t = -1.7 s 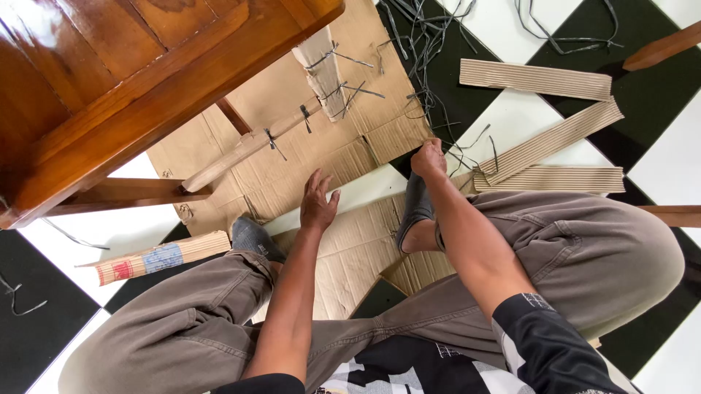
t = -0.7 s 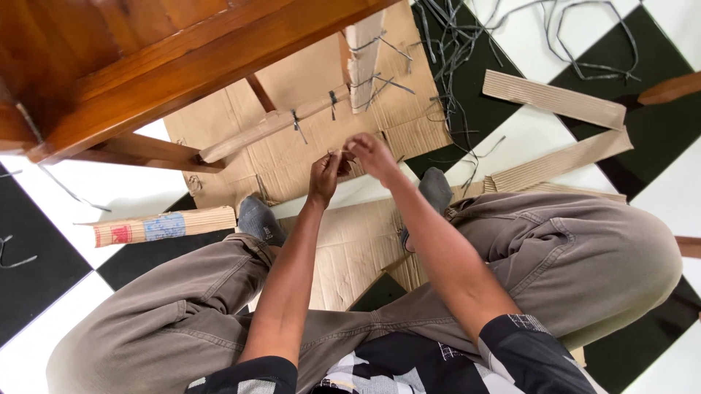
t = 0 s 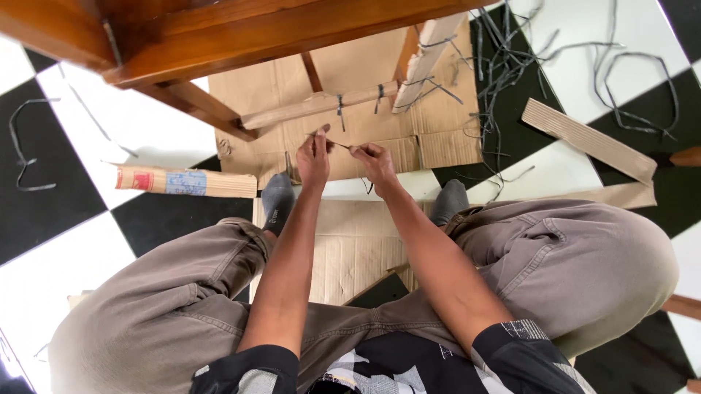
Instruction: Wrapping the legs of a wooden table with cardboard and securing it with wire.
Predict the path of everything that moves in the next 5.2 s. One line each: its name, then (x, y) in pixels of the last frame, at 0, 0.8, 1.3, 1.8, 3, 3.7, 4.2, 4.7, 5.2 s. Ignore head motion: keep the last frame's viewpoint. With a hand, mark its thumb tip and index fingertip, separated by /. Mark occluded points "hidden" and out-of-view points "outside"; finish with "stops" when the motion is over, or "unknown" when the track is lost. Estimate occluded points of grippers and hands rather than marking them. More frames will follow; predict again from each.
short dark grey wire tie: (342, 146) (344, 142) (326, 129) (323, 129) (323, 128) (316, 124) (320, 102) (324, 104) (325, 113)
left hand: (319, 133)/(328, 127) (318, 118)/(318, 109) (319, 113)/(317, 112) (319, 110)/(315, 122) (325, 101)/(320, 99) (315, 106)/(311, 103) (317, 107)/(311, 109) (321, 109)/(320, 110) (320, 108)/(318, 107)
right hand: (350, 149)/(356, 155) (348, 143)/(344, 144) (332, 127)/(327, 121) (323, 128)/(323, 123) (323, 135)/(321, 137) (319, 134)/(319, 136) (330, 99)/(335, 98) (354, 83)/(360, 92) (334, 136)/(334, 135)

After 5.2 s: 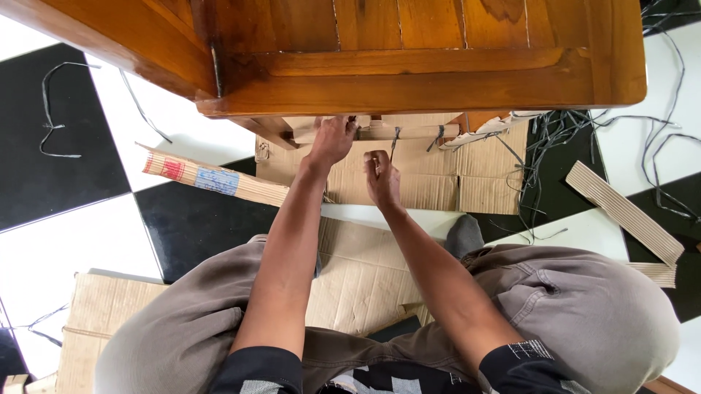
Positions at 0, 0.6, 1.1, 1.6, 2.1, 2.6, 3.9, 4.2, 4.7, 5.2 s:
left hand: (354, 126)/(351, 124) (354, 127)/(352, 119) (357, 125)/(356, 122) (361, 125)/(355, 129) (368, 132)/(363, 129) (366, 140)/(364, 136) (361, 142)/(365, 136) (362, 140)/(365, 135) (356, 127)/(360, 124) (357, 145)/(362, 138)
right hand: (367, 157)/(367, 156) (347, 147)/(352, 144) (362, 152)/(359, 158) (362, 159)/(363, 162) (362, 151)/(367, 151) (364, 151)/(362, 154) (370, 139)/(377, 137) (370, 141)/(372, 140) (365, 142)/(364, 141) (371, 138)/(371, 137)

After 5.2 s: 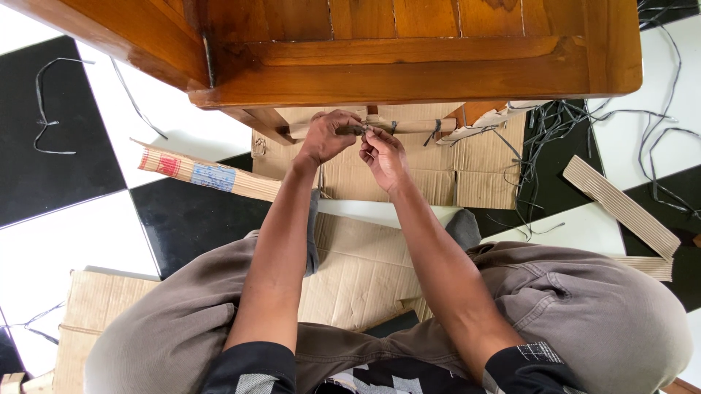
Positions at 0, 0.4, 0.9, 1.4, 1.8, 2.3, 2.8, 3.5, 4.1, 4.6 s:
short dark grey wire tie: (363, 130) (365, 128) (355, 128) (351, 128) (346, 129) (356, 126) stops
left hand: (354, 138)/(359, 131) (364, 131)/(361, 124) (351, 118)/(348, 118) (342, 113)/(337, 115) (336, 113)/(329, 113) (351, 119)/(348, 119) (355, 119)/(354, 114) (351, 128)/(352, 126) stops
right hand: (367, 132)/(368, 130) (368, 132)/(368, 131) (358, 139)/(361, 142) (356, 146)/(355, 146) (352, 152)/(349, 151) (361, 135)/(362, 129) (355, 128)/(356, 126) (357, 130)/(360, 129) stops

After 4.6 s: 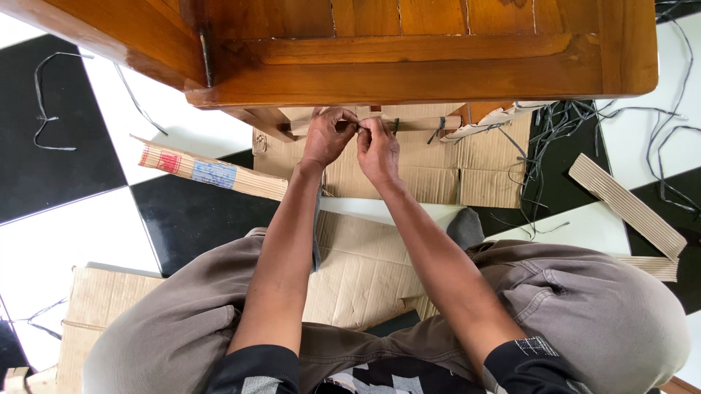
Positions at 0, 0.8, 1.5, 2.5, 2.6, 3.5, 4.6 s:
short dark grey wire tie: (358, 124) (357, 125) (358, 125) (356, 129) (357, 129) (354, 137) (354, 137)
left hand: (354, 127)/(355, 124) (354, 127)/(355, 125) (353, 126)/(356, 126) (350, 123)/(351, 120) (350, 123)/(350, 120) (352, 140)/(346, 116) (407, 207)/(406, 189)
right hand: (363, 132)/(360, 126) (361, 132)/(358, 128) (359, 131)/(358, 125) (361, 147)/(360, 151) (360, 148)/(358, 152) (374, 183)/(375, 183) (486, 190)/(489, 187)

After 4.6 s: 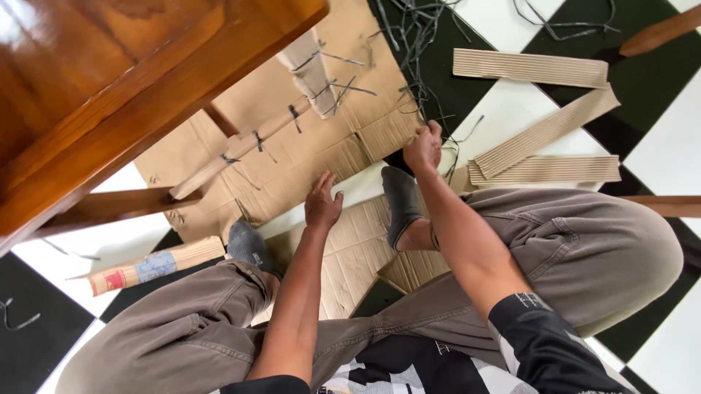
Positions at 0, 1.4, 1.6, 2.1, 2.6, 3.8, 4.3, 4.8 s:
short dark grey wire tie: (427, 124) (289, 187) (284, 196) (244, 205) (254, 191) (238, 185) (230, 190) (224, 194)
left hand: (343, 194)/(336, 177) (305, 188)/(308, 192) (287, 196)/(290, 201) (216, 197)/(218, 204) (208, 178)/(208, 166) (226, 169)/(225, 171) (217, 166)/(211, 164) (202, 172)/(201, 169)
right hand: (412, 140)/(416, 135) (307, 195)/(309, 187) (297, 199)/(299, 199) (269, 209)/(271, 212) (260, 195)/(265, 204) (223, 184)/(227, 177) (227, 190)/(226, 180) (228, 197)/(224, 194)

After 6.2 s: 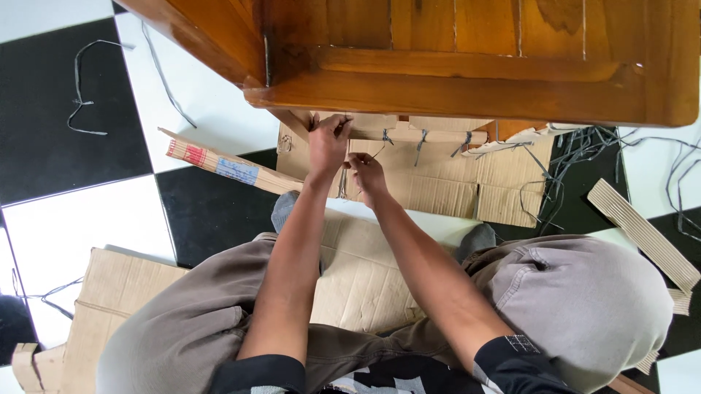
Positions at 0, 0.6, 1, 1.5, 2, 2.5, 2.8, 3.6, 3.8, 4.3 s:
short dark grey wire tie: (348, 148) (346, 139) (350, 122) (352, 116) (354, 113) (355, 113) (354, 115) (352, 134) (353, 143) (352, 132)
left hand: (354, 124)/(350, 127) (343, 123)/(342, 126) (349, 125)/(348, 128) (353, 129)/(355, 127) (356, 132)/(355, 129) (361, 123)/(355, 126) (361, 122)/(355, 124) (359, 122)/(351, 126) (354, 134)/(354, 131) (348, 142)/(346, 140)
right hand: (350, 156)/(349, 156) (349, 152)/(347, 150) (355, 120)/(358, 121) (358, 109)/(361, 118) (358, 107)/(360, 117) (383, 101)/(378, 111) (354, 146)/(357, 151) (352, 146)/(346, 152) (353, 152)/(347, 161) (349, 162)/(346, 162)

